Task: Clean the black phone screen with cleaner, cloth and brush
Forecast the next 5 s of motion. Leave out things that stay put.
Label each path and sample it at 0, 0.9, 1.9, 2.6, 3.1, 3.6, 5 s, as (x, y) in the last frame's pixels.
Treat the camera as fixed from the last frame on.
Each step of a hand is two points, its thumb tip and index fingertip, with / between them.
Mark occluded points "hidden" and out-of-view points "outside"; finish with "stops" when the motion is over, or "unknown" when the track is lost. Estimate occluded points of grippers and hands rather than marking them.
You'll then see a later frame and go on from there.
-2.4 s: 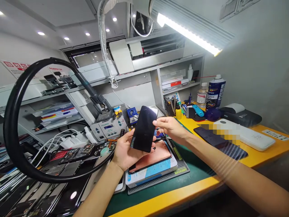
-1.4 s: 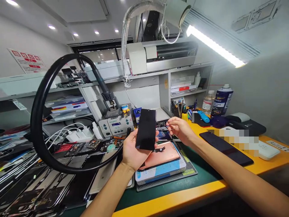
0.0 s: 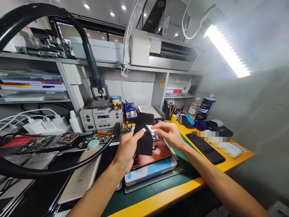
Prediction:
black phone screen with copper back: (144, 134) (147, 133) (146, 135) (151, 141) (148, 140) (139, 133) (120, 135)
small white cloth: (151, 129) (161, 124) (157, 139) (169, 118) (172, 118) hidden (163, 132)
left hand: (147, 130)/(147, 132) (149, 131)/(150, 131) (150, 131)/(150, 137) (153, 136)/(155, 139) (148, 135)/(150, 137) (134, 134)/(138, 129) (117, 120)/(141, 122)
right hand: (153, 131)/(151, 129) (157, 127)/(159, 129) (156, 137)/(159, 146) (173, 115)/(173, 121) (174, 111)/(178, 115) (159, 120)/(164, 127) (182, 116)/(185, 113)

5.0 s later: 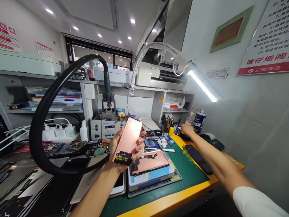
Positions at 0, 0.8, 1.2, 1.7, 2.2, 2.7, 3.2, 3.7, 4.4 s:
black phone screen with copper back: (128, 141) (129, 142) (133, 140) (128, 137) (124, 134) (124, 135) (125, 135) (126, 136) (129, 137)
blue-handled tool with metal rod: hidden hidden (185, 124) (167, 148) (165, 151) (167, 156) (167, 158) (167, 155) (168, 154)
left hand: (126, 129)/(144, 132) (126, 128)/(145, 131) (130, 129)/(142, 129) (125, 126)/(137, 127) (120, 124)/(133, 124) (118, 124)/(132, 123) (119, 125)/(134, 125) (122, 125)/(135, 125) (125, 126)/(138, 128)
right hand: (179, 128)/(181, 126) (180, 131)/(183, 128) (183, 127)/(185, 125) (161, 146)/(162, 145) (160, 145)/(156, 152) (157, 149)/(149, 153) (158, 156)/(147, 155) (159, 151)/(149, 151) (160, 151)/(150, 148)

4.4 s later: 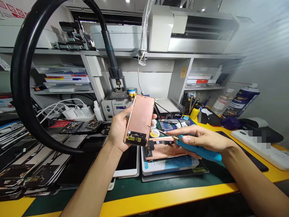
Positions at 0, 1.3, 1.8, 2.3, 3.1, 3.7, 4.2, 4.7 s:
black phone screen with copper back: (140, 120) (144, 123) (145, 122) (147, 123) (148, 123) (148, 123) (149, 125) (151, 125)
blue-handled tool with metal rod: (199, 149) (201, 139) (202, 139) (203, 139) (203, 140) (204, 141) stops
left hand: (134, 107)/(151, 109) (141, 111)/(157, 115) (141, 110)/(156, 116) (150, 114)/(156, 118) (150, 115)/(156, 119) (150, 115)/(157, 120) (151, 115)/(159, 123) (153, 116)/(158, 125)
right hand: (182, 140)/(167, 135) (187, 122)/(173, 115) (188, 123)/(173, 116) (189, 124)/(174, 116) (189, 124)/(174, 117) (191, 124)/(174, 117) stops

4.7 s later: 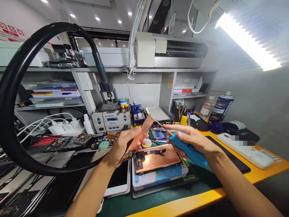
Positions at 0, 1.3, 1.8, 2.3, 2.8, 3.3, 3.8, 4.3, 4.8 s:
black phone screen with copper back: (139, 136) (139, 123) (139, 123) (139, 123) (134, 133) (128, 127) (131, 127) stops
blue-handled tool with metal rod: (187, 149) (181, 150) (181, 151) (182, 154) (182, 153) (183, 155) (179, 159) (179, 162) (177, 162)
left hand: (140, 128)/(147, 136) (142, 131)/(132, 116) (143, 131)/(131, 115) (143, 132)/(128, 114) (140, 123)/(139, 127) (124, 123)/(127, 122) (123, 117)/(138, 116) (119, 117)/(139, 118) (120, 118)/(140, 120)
right hand: (175, 134)/(162, 126) (166, 133)/(158, 128) (167, 136)/(157, 130) (168, 140)/(157, 134) (166, 140)/(157, 133) (171, 140)/(158, 133) (162, 148)/(152, 140) (165, 156)/(152, 149) (165, 158)/(152, 151)

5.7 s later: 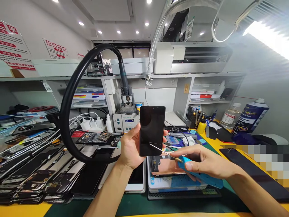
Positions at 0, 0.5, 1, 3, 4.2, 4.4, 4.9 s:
black phone screen with copper back: (152, 131) (152, 131) (151, 131) (146, 119) (150, 132) (153, 134) (164, 143)
blue-handled tool with metal rod: (200, 172) (200, 171) (200, 171) (229, 129) (227, 136) stops
left hand: (140, 122)/(160, 125) (140, 122)/(162, 126) (140, 122)/(160, 125) (146, 122)/(148, 124) (144, 122)/(161, 127) (145, 122)/(164, 128) (158, 130)/(172, 135)
right hand: (185, 167)/(169, 158) (184, 166)/(169, 157) (185, 166)/(169, 157) (214, 117)/(214, 114) (205, 121)/(207, 118) (193, 114)/(194, 118) (171, 125)/(170, 131)

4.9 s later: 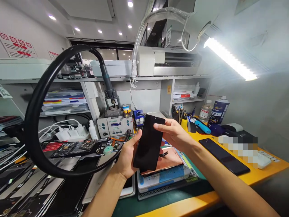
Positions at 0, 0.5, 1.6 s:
black phone screen with copper back: (149, 142) (154, 142) (155, 141)
right hand: (154, 125)/(154, 130) (160, 125)/(158, 121) (164, 125)/(160, 120)

